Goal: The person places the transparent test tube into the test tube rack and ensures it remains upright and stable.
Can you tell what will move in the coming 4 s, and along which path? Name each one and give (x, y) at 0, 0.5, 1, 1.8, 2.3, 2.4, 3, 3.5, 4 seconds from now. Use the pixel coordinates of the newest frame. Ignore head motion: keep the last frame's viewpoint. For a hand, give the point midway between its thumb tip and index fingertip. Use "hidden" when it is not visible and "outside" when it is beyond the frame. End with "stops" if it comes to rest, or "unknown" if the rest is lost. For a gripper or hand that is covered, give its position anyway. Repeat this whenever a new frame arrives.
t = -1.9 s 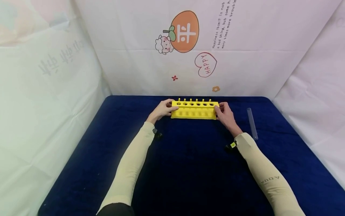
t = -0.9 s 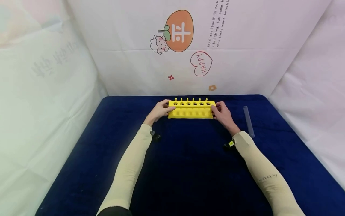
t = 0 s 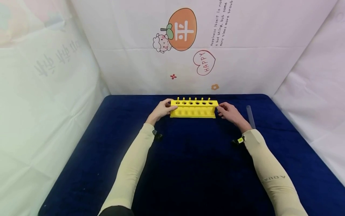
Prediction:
right hand: (220, 106) (226, 106) (230, 106) (237, 106) (240, 106) (241, 106) (245, 108) (249, 110) (252, 110)

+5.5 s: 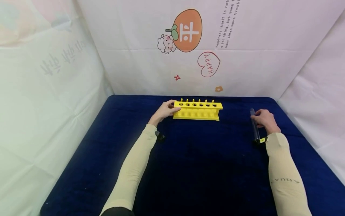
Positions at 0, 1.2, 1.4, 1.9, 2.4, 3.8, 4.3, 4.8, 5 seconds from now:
transparent test tube: (255, 125) (257, 118) (257, 116) (252, 111) (246, 106) (239, 96) (237, 92) (233, 90) (231, 90)
right hand: (257, 116) (260, 108) (262, 105) (260, 99) (253, 96) (249, 83) (247, 78) (242, 77) (240, 76)

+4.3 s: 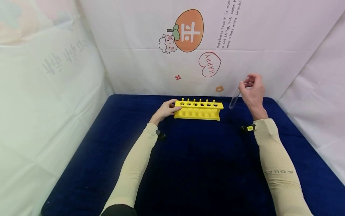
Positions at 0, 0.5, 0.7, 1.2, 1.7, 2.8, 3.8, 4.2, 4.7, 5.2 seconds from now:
transparent test tube: (238, 92) (234, 90) (232, 90) (226, 89) (223, 91) (221, 94) (219, 98) stops
right hand: (248, 78) (243, 77) (241, 77) (235, 77) (230, 79) (226, 85) (225, 91) (224, 91) stops

